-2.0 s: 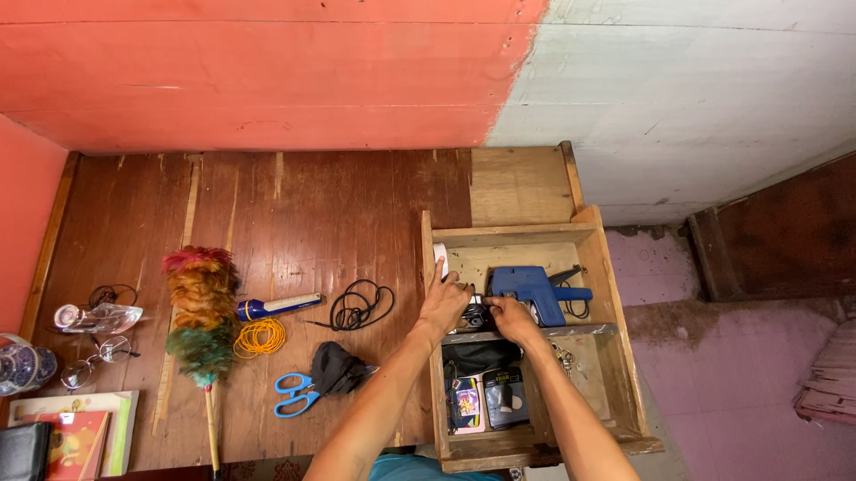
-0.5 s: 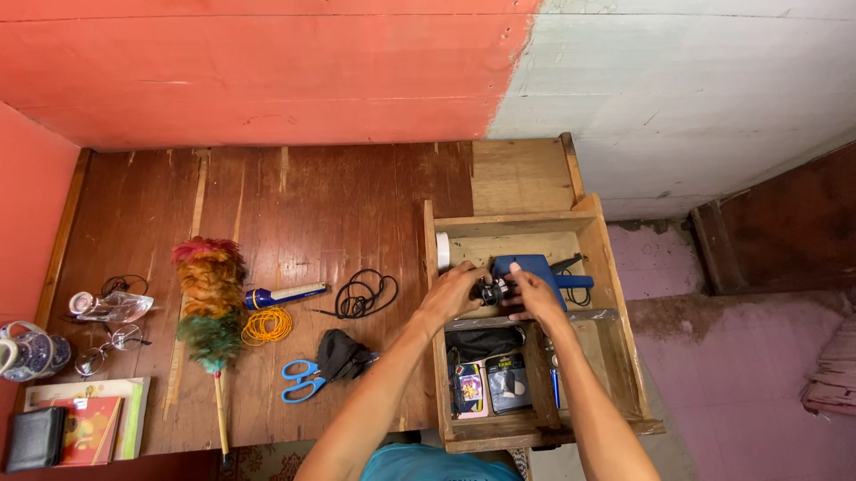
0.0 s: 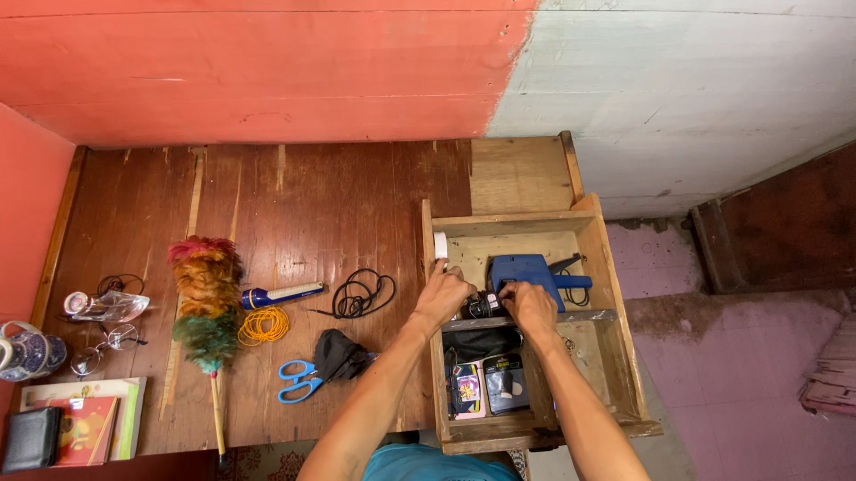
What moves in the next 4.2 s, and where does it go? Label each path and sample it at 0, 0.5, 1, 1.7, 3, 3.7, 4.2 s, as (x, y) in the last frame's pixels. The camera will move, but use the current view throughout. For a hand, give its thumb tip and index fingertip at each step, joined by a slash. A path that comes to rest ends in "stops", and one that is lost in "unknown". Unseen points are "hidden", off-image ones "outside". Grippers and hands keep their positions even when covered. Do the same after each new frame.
black cloth: (340, 354) (340, 354) (340, 354) (340, 354) (326, 362) (273, 283) (280, 279)
left hand: (458, 295)/(469, 296) (455, 300)/(464, 303) (459, 300)/(468, 299) (463, 300)/(469, 298) (294, 391)/(291, 372) (262, 292)/(267, 278) (268, 299)/(264, 278)
right hand: (504, 302)/(504, 294) (511, 308)/(496, 304) (510, 301)/(501, 296) (515, 302)/(504, 296) (323, 366)/(325, 327) (281, 280)/(278, 253) (279, 284)/(275, 261)

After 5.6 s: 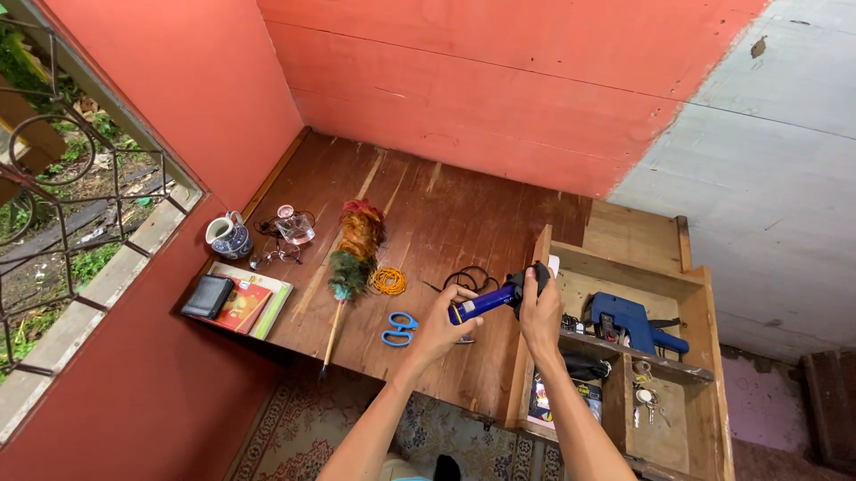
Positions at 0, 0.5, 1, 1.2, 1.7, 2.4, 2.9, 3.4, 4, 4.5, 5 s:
blue and silver flashlight: (486, 303) (452, 318) (439, 302) (454, 296) (435, 280) (431, 280) (428, 259) (447, 264) (459, 282) (418, 266) (399, 283)
black cloth: (527, 283) (478, 306) (461, 294) (488, 289) (458, 276) (451, 273) (426, 291) (467, 311) (486, 320) (430, 289) (407, 246)
left hand: (481, 318)/(475, 299) (430, 304)/(440, 311) (435, 286)/(426, 285) (428, 282)/(428, 287) (424, 285)/(424, 284) (408, 285)/(412, 275) (417, 266)/(420, 253) (447, 272)/(452, 277) (466, 299)/(466, 289) (418, 285)/(412, 262) (394, 296)/(396, 264)
right hand: (532, 269)/(527, 275) (477, 310)/(482, 295) (453, 288)/(472, 302) (474, 269)/(478, 286) (465, 264)/(461, 264) (452, 261)/(446, 267) (420, 284)/(430, 285) (464, 299)/(464, 301) (488, 299)/(481, 314) (427, 289)/(427, 276) (405, 245)/(406, 233)

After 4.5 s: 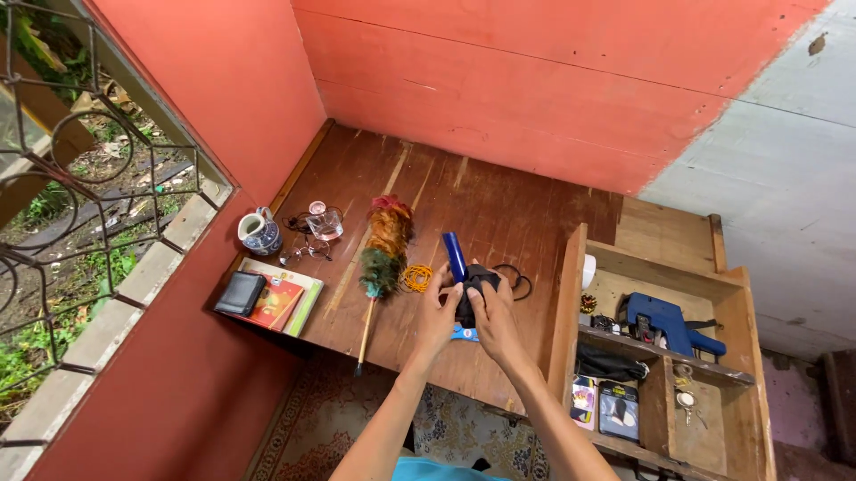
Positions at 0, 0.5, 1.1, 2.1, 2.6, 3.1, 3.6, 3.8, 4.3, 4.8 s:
blue and silver flashlight: (457, 266) (438, 282) (429, 271) (409, 273) (396, 266) (394, 265) (393, 256) (407, 257) (419, 267) (426, 281)
black cloth: (475, 291) (452, 247) (444, 253) (445, 294) (431, 282) (439, 294) (450, 284) (438, 289) (433, 269) (443, 256)
left hand: (461, 286)/(453, 263) (440, 299)/(439, 265) (424, 278)/(427, 248) (419, 281)/(412, 263) (397, 271)/(399, 260) (400, 265)/(399, 256) (399, 261)/(391, 244) (413, 270)/(403, 246) (411, 277)/(409, 239) (429, 292)/(419, 264)
right hand: (473, 291)/(470, 278) (452, 246)/(450, 233) (440, 249)/(440, 240) (450, 278)/(442, 280) (443, 272)/(433, 255) (432, 288)/(435, 277) (456, 274)/(458, 276) (440, 273)/(439, 272) (428, 264)/(433, 259) (434, 250)/(445, 233)

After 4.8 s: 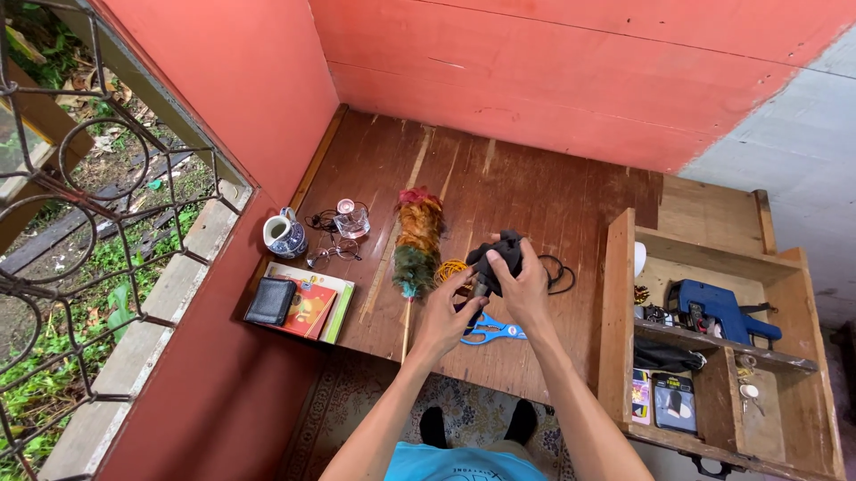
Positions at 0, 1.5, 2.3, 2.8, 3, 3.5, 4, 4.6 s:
blue and silver flashlight: (480, 287) (473, 284) (466, 278) (465, 274) (462, 274) (475, 274) (461, 271) (463, 288)
black cloth: (499, 259) (502, 284) (489, 304) (486, 313) (481, 319) (493, 280) stops
left hand: (484, 298)/(470, 268) (478, 300)/(478, 273) (459, 283)/(456, 251) (467, 281)/(466, 251) (451, 267)/(442, 245) (481, 293)/(471, 263) (464, 288)/(462, 251) (466, 304)/(470, 271)
right hand: (490, 254)/(498, 233) (510, 271)/(501, 254) (489, 302)/(496, 284) (493, 286)/(476, 280) (481, 296)/(468, 303) (504, 267)/(503, 261) (492, 272)/(489, 255) (487, 288)/(488, 274)

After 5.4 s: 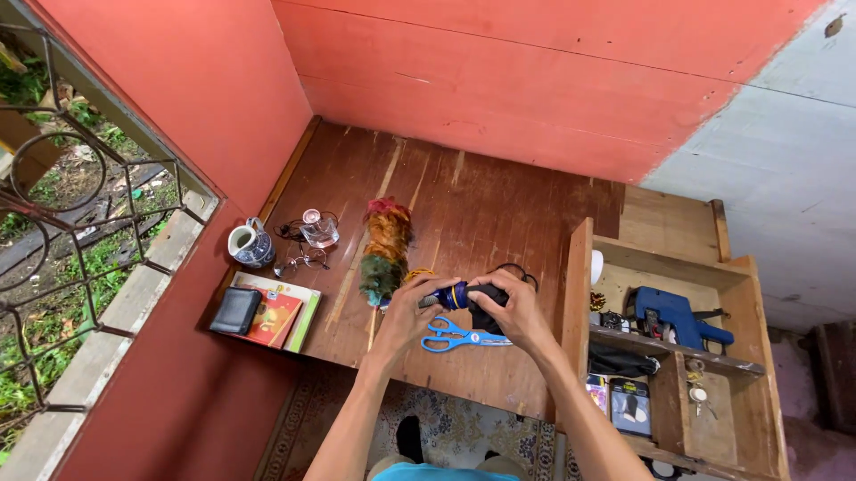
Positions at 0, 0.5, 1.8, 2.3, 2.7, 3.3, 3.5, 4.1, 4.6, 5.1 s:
blue and silver flashlight: (447, 297) (520, 334) (542, 338) (527, 332) (513, 317) (498, 308) (484, 298) (478, 320) (460, 299) (461, 300)
black cloth: (488, 306) (560, 323) (578, 337) (553, 324) (527, 326) (517, 335) (505, 338) (501, 308) (495, 303) (495, 310)
left hand: (443, 311)/(458, 279) (530, 350)/(522, 315) (551, 346)/(534, 318) (527, 313)/(522, 290) (511, 302)/(506, 281) (497, 302)/(496, 290) (482, 291)/(472, 263) (476, 312)/(468, 277) (456, 313)/(467, 279) (450, 313)/(466, 284)
right hand: (472, 301)/(472, 293) (546, 311)/(547, 298) (575, 327)/(573, 317) (551, 312)/(559, 312) (529, 308)/(537, 310) (516, 322)/(527, 321) (498, 328)/(509, 326) (491, 297)/(500, 299) (485, 296)/(493, 288) (481, 304)/(493, 296)

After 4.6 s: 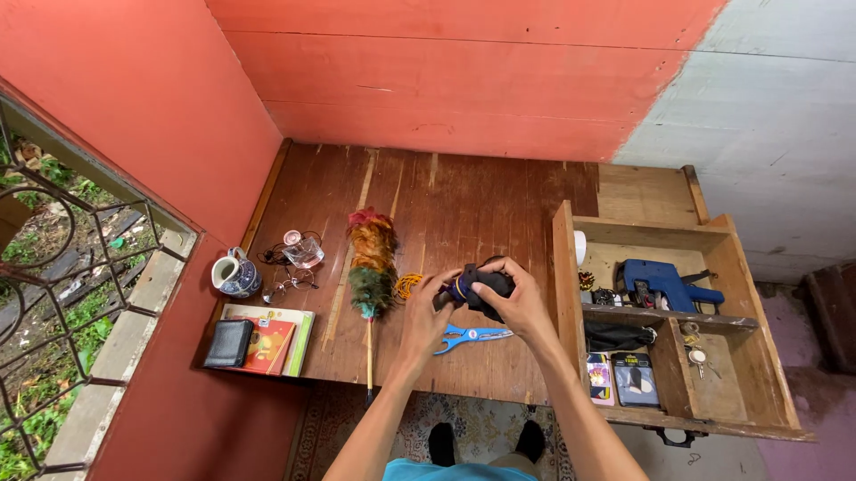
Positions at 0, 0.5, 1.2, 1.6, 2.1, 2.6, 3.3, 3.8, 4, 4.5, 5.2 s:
blue and silver flashlight: (453, 290) (455, 290) (430, 269) (461, 285) (472, 308) (486, 285) (487, 297) (476, 302) (472, 296) (472, 294) (454, 282)
black cloth: (488, 289) (489, 295) (481, 308) (501, 304) (495, 287) (504, 291) (517, 303) (516, 308) (511, 301) (505, 301) (474, 329)
left hand: (452, 304)/(458, 269) (446, 306)/(457, 275) (425, 266)/(421, 254) (445, 292)/(438, 281) (468, 307)/(468, 283) (480, 303)/(473, 280) (484, 314)/(485, 286) (468, 319)/(475, 290) (467, 312)/(470, 283) (461, 313)/(468, 282) (451, 287)/(446, 264)
right hand: (478, 284)/(485, 274) (475, 292)/(486, 282) (475, 305)/(479, 290) (517, 278)/(508, 271) (480, 292)/(500, 267) (523, 281)/(491, 285) (525, 279)/(525, 266) (516, 288)/(510, 275) (514, 280)/(508, 267) (512, 282)/(507, 271) (467, 311)/(468, 299)

